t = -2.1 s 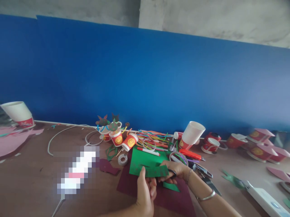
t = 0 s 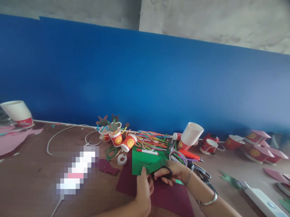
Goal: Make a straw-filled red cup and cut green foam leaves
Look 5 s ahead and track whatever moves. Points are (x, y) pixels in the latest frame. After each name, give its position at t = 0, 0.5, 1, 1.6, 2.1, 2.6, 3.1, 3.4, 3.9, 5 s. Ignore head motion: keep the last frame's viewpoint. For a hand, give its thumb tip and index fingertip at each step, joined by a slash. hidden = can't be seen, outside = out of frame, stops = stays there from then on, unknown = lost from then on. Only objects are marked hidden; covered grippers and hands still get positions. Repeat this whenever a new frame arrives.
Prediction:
black-handled scissors: (161, 170) (149, 164) (150, 160) (150, 158) (151, 151) (166, 148) (161, 154) (163, 155) (162, 155) (152, 158)
green foam strip: (153, 166) (154, 167) (152, 169) (152, 171) (150, 166) (144, 150) (141, 148) (142, 149) (140, 153) (130, 154)
left hand: (147, 165)/(149, 178) (146, 165)/(149, 177) (147, 166)/(150, 178) (146, 168)/(149, 178) (144, 162)/(147, 174) (152, 151)/(150, 162) (149, 152)/(145, 158) (151, 153)/(146, 159) (153, 154)/(149, 162) (147, 149)/(146, 158)
right hand: (156, 175)/(156, 180) (157, 171)/(154, 175) (152, 166)/(151, 167) (153, 165)/(150, 166) (150, 148)/(147, 154) (159, 149)/(159, 146) (156, 154)/(156, 151) (157, 155)/(157, 151) (156, 154)/(157, 151) (149, 158)/(145, 159)

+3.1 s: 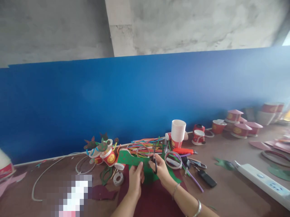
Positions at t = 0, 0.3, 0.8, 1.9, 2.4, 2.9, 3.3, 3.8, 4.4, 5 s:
black-handled scissors: (154, 160) (156, 160) (155, 160) (146, 167) stops
green foam strip: (134, 160) (135, 160) (134, 165) (125, 169) stops
left hand: (142, 161)/(140, 169) (144, 162)/(141, 170) (146, 162)/(145, 171) (139, 158)/(141, 168) (139, 159)/(141, 174) (139, 159)/(142, 172) (139, 159)/(143, 173) (139, 159)/(143, 174) (139, 159)/(144, 164) (138, 158)/(143, 164)
right hand: (148, 161)/(149, 157) (150, 161)/(150, 157) (149, 161)/(150, 157) (142, 167)/(140, 170) stops

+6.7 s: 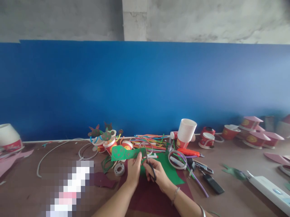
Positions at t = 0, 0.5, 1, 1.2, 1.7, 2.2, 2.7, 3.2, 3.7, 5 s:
black-handled scissors: (148, 163) (148, 163) (148, 163) (147, 162) (147, 164) (154, 158) (155, 157) (147, 165) (148, 163) (150, 162)
green foam strip: (127, 154) (127, 153) (127, 150) (127, 149) (126, 147) (144, 143) (154, 141) (140, 134) (144, 136) (137, 141)
left hand: (141, 153)/(141, 164) (140, 153)/(140, 165) (139, 151)/(139, 161) (138, 151)/(139, 160) (136, 151)/(136, 160) (150, 159)/(149, 159) (146, 155)/(146, 158) (137, 150)/(138, 153) (140, 152)/(140, 156) (147, 154)/(144, 160)
right hand: (142, 164)/(144, 167) (142, 164)/(144, 168) (142, 165)/(144, 169) (141, 165)/(144, 169) (141, 166)/(144, 170) (149, 157)/(151, 162) (151, 156)/(152, 161) (142, 168)/(142, 168) (142, 165)/(143, 166) (143, 163)/(145, 165)

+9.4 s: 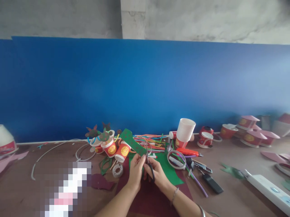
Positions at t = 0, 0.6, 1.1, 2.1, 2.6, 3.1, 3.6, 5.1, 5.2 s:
green foam strip: (133, 143) (133, 142) (132, 142) (132, 142) (132, 143) (138, 136) (140, 137) (153, 141) (154, 143)
left hand: (146, 155)/(145, 161) (146, 155)/(145, 160) (146, 155)/(145, 161) (145, 155)/(144, 161) (145, 155)/(143, 162) (141, 153)/(140, 157) (141, 153)/(141, 159) (139, 151)/(139, 156) (139, 151)/(139, 157)
right hand: (142, 165)/(142, 165) (142, 165)/(142, 166) (142, 165)/(142, 166) (141, 166)/(143, 166) (141, 165)/(142, 165) (141, 165)/(143, 168) (142, 165)/(143, 167) (139, 169)/(141, 171) (139, 169)/(141, 172)

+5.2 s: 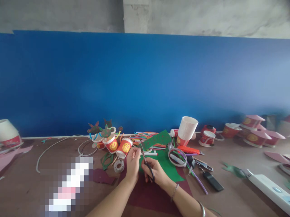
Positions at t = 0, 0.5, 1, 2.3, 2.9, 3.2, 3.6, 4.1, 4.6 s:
green foam strip: (155, 140) (154, 141) (156, 141) (155, 141) (155, 142) (156, 142) (157, 142) (157, 143) (158, 145)

